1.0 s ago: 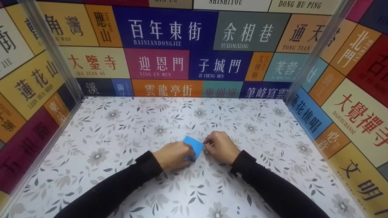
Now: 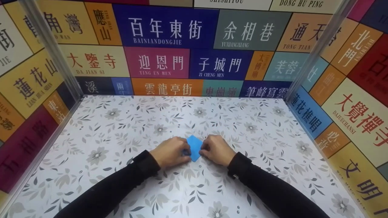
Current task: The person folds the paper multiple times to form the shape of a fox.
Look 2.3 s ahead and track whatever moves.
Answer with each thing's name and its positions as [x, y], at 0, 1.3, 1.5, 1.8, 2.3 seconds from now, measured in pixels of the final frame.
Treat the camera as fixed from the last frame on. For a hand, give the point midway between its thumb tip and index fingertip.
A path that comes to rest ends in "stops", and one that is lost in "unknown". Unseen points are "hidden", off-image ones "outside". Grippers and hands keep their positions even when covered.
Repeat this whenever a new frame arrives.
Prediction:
left hand: [195, 154] [185, 146] [181, 143] stops
right hand: [204, 149] [206, 145] [207, 144] [210, 143] [212, 142]

